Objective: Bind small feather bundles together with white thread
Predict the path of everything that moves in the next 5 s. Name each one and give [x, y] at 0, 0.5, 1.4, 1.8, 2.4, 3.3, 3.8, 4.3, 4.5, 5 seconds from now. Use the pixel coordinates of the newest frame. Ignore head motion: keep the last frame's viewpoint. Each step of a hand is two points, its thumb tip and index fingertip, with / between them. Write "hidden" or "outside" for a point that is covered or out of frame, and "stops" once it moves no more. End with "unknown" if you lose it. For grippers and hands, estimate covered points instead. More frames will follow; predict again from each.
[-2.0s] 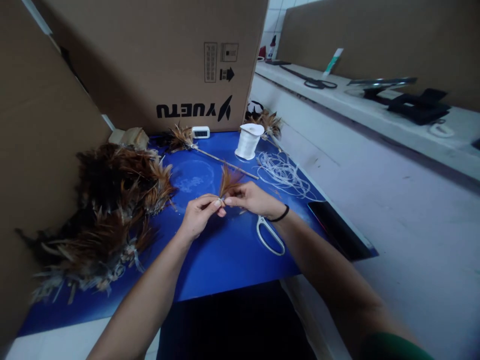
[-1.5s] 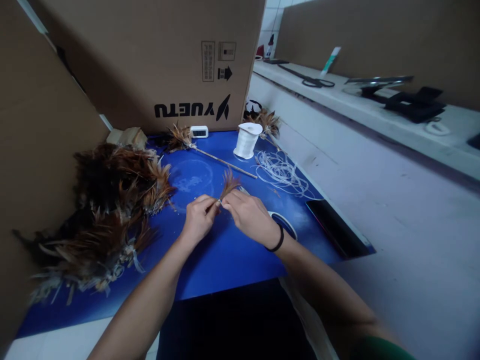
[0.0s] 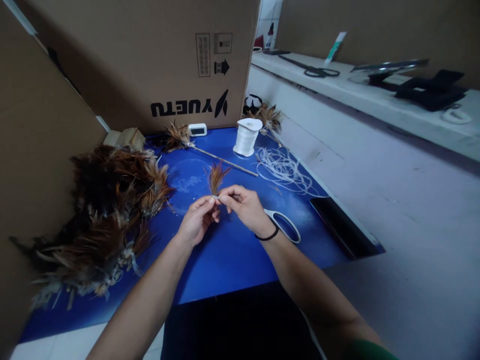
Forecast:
small brown feather bundle with white thread: [215, 184] [216, 184] [224, 188] [226, 188] [212, 185] [207, 187] [204, 192] stops

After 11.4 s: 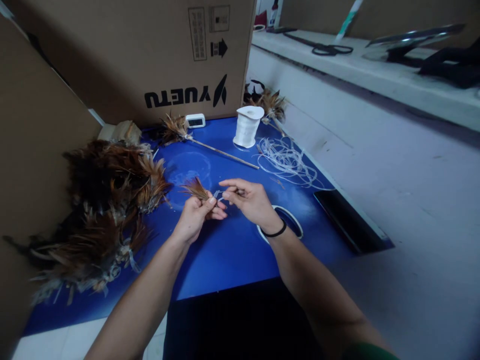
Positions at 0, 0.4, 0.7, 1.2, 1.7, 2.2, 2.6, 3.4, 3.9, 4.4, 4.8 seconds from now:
small brown feather bundle with white thread: [200, 191] [205, 192] [206, 192] [200, 189] [207, 190] [215, 188] [219, 186] [221, 189] [221, 189] [219, 200] [222, 207]
left hand: [220, 198]/[215, 201] [223, 201]/[221, 204] [225, 203]/[224, 206] [219, 197]/[218, 200] [220, 199]/[220, 210] [219, 196]/[205, 193] [222, 198]/[216, 195] [217, 196]/[214, 197] [221, 199]/[221, 199] [225, 203]/[223, 208] [229, 208]/[225, 215]
right hand: [225, 193]/[219, 185] [223, 196]/[223, 189] [221, 199]/[219, 192] [221, 200]/[219, 196] [218, 200]/[224, 200] [220, 197]/[228, 196] [222, 196]/[229, 195] [221, 191]/[228, 192] [224, 190]/[227, 192] [222, 200]/[220, 205] [223, 201]/[222, 205]

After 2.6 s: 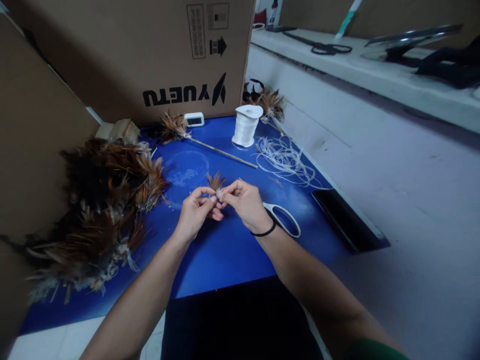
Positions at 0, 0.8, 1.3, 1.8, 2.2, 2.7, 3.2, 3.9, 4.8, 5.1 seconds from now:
small brown feather bundle with white thread: [217, 185] [219, 188] [219, 188] [217, 198] [220, 206] [220, 203] [222, 203] [223, 202] stops
left hand: [220, 197]/[214, 194] [215, 194]/[212, 196] [219, 198]/[219, 198] [223, 202]/[221, 206] [227, 207]/[223, 214] [223, 202]/[224, 211] [219, 201]/[221, 205] [219, 198]/[219, 204] stops
right hand: [220, 195]/[227, 194] [219, 190]/[226, 191] [222, 189]/[225, 191] [220, 199]/[218, 204] [221, 200]/[220, 203] [221, 198]/[217, 199] [222, 202]/[222, 192] [220, 199]/[226, 190] [224, 199]/[222, 197] [221, 199]/[223, 194]

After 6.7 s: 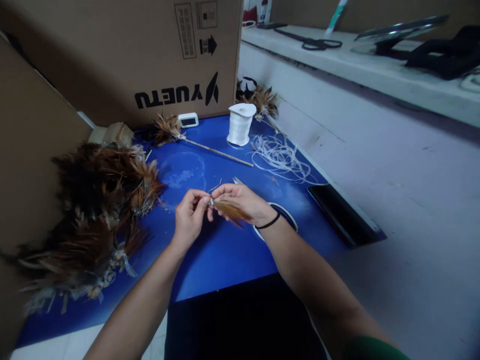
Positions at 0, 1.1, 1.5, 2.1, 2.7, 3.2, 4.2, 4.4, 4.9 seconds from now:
small brown feather bundle with white thread: [228, 210] [224, 210] [226, 212] [228, 207] [230, 198] [231, 195] [226, 205] [226, 201] [223, 217]
right hand: [215, 199]/[215, 197] [212, 207]/[209, 199] [209, 207]/[213, 206] [214, 204]/[215, 203] [212, 202]/[213, 199] [214, 197]/[216, 195] [213, 209]/[208, 202] [212, 206]/[210, 199] [212, 203]/[210, 200]

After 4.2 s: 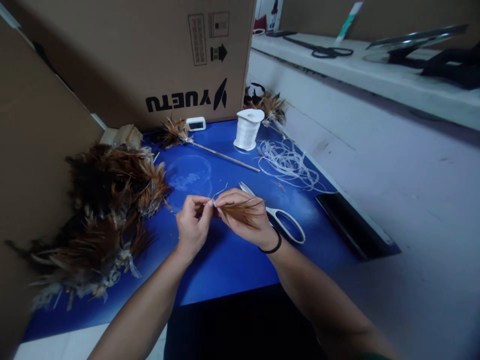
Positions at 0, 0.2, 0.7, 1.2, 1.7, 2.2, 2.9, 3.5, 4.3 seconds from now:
small brown feather bundle with white thread: [233, 210] [233, 206] [230, 222] [228, 229] [233, 222] [225, 204] [230, 200] [233, 193] [222, 194]
right hand: [220, 213]/[216, 206] [219, 211]/[218, 203] [219, 208]/[218, 205] [221, 210]/[219, 211] [218, 208]/[218, 205] [223, 199]/[222, 197] [224, 201]/[224, 195] [228, 195]/[227, 184] [222, 200]/[219, 203]

